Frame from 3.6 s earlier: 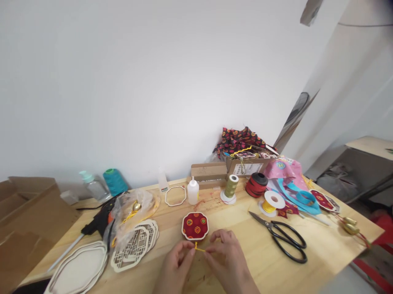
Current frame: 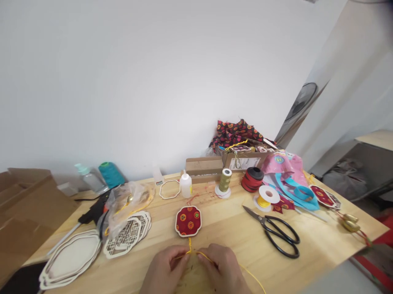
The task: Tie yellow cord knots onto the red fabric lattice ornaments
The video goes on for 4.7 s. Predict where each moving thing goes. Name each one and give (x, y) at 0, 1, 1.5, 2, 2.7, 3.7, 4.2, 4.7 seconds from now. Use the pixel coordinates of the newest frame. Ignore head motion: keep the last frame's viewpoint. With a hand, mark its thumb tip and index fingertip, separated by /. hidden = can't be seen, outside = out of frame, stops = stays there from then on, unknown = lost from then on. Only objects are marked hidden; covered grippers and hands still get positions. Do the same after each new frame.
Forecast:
red fabric lattice ornament: (189, 221) (189, 215) (188, 235) (183, 246) (181, 237) (177, 216) (173, 218) hidden
length of yellow cord: (194, 252) (195, 217) (187, 223) (186, 223) (184, 224) (173, 219) (168, 225) (163, 228)
left hand: (188, 255)/(194, 250) (187, 226)/(188, 225) (187, 219)/(190, 220) (185, 222)/(189, 220) (186, 222)/(185, 232) (174, 222)/(180, 229) unknown
right hand: (201, 253)/(198, 265) (223, 193)/(218, 200) (199, 221)/(200, 199) (192, 218)/(185, 224) (190, 221)/(185, 226) (177, 222)/(172, 227) (176, 227)/(173, 231) (170, 235)/(163, 228)

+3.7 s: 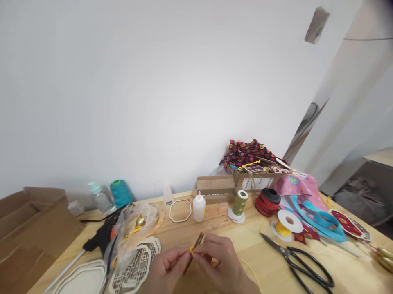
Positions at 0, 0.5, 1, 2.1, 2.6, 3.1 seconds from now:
length of yellow cord: (192, 250) (187, 258) (180, 261) hidden hidden (181, 252)
right hand: (197, 255)/(192, 260) (196, 261)/(192, 265) (188, 270)/(180, 260) unknown

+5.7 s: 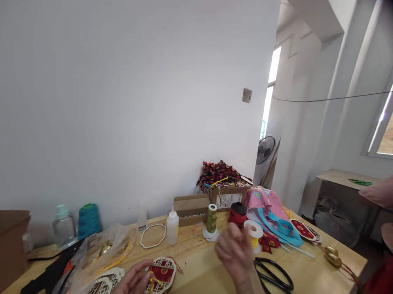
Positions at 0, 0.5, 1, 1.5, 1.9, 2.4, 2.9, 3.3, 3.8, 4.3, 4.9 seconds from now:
red fabric lattice ornament: hidden (163, 263) (159, 266) (163, 273) (162, 273) (163, 270) (162, 271) (164, 268) (163, 276) (156, 262) (158, 268)
length of yellow cord: (153, 283) (158, 285) (159, 279) (161, 277) (161, 277) (157, 285) (159, 286) (158, 280) (155, 281) (150, 278) (159, 274)
right hand: (242, 230)/(233, 242) (150, 288)/(152, 286) (155, 285)/(150, 288) (170, 265)/(166, 278) (170, 262)/(167, 275) (164, 282)/(161, 293) (170, 270)/(167, 282) (164, 273)/(166, 281) (162, 266)/(167, 272) (163, 271)/(160, 276) (168, 259)/(167, 270)

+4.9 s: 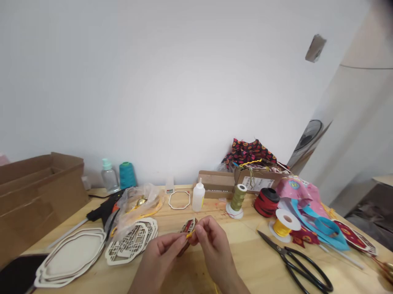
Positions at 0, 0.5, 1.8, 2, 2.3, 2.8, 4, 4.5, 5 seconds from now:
red fabric lattice ornament: (188, 230) (182, 245) (192, 228) (191, 230) (191, 242) (185, 252) (183, 248) (187, 251) (180, 258)
left hand: (189, 237)/(195, 236) (186, 232)/(192, 231) (185, 232)/(188, 230) (185, 235)/(190, 232) (190, 239)/(196, 232) (190, 241)/(197, 239) (189, 237)/(191, 244) (192, 241)/(196, 256) (190, 239)/(189, 252)
right hand: (198, 225)/(197, 234) (191, 232)/(192, 242) (186, 235)/(181, 243) (189, 233)/(183, 242) (195, 230)/(192, 238) (193, 231)/(190, 241) (194, 226)/(193, 235) (199, 222)/(201, 234) (189, 239)/(184, 237)

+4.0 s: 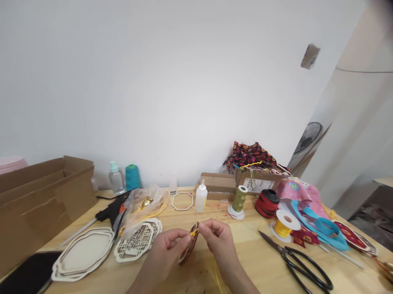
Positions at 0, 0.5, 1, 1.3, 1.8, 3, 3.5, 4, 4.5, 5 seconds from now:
red fabric lattice ornament: (189, 245) (192, 248) (186, 254) (187, 253) (187, 244) (189, 240) (186, 247) (187, 247) (185, 250) (188, 241)
length of yellow cord: (193, 234) (196, 236) (192, 237) (194, 235) (190, 232) (192, 234) (197, 245) (193, 242) stops
left hand: (194, 234)/(196, 242) (197, 238)/(200, 253) (195, 236)/(194, 249) (195, 237)/(195, 250) (191, 234)/(195, 237) (193, 238)/(191, 225) (190, 236)/(187, 228) (190, 235)/(187, 227) (191, 238)/(192, 233) (194, 238)/(190, 245)
right hand: (199, 224)/(198, 233) (203, 221)/(205, 232) (194, 237)/(189, 234) (191, 241)/(187, 238) (196, 236)/(191, 242) (196, 238)/(189, 243) (207, 259)/(209, 265) (205, 265)/(204, 273) (202, 233)/(199, 243) (209, 226)/(206, 238)

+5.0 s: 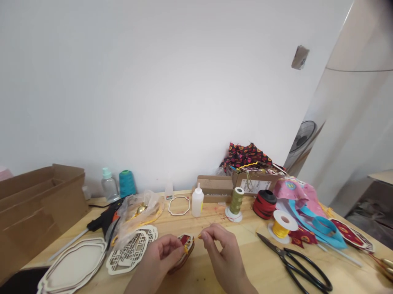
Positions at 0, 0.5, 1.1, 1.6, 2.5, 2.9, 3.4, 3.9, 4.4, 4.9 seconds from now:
red fabric lattice ornament: (183, 249) (195, 252) (185, 242) (182, 242) (190, 233) (190, 231) (193, 231) stops
length of yellow cord: (186, 248) (192, 238) (190, 237) (186, 236) (189, 237) (191, 247) (191, 243) (192, 244) (191, 241) (191, 239)
left hand: (189, 245)/(185, 253) (187, 238)/(191, 242) (188, 239)/(191, 248) (187, 239)/(191, 241) (190, 246)/(200, 239) (192, 247)/(200, 245) (190, 243)/(193, 241) (194, 245)/(194, 250) (188, 242)/(193, 241) (189, 242)/(190, 242)
right hand: (205, 232)/(202, 244) (199, 243)/(193, 254) (206, 226)/(202, 238) (195, 238)/(194, 250) (189, 239)/(182, 248) (194, 233)/(189, 242) (196, 234)/(191, 241) (194, 231)/(192, 242) (194, 231)/(193, 243) (192, 235)/(191, 247)

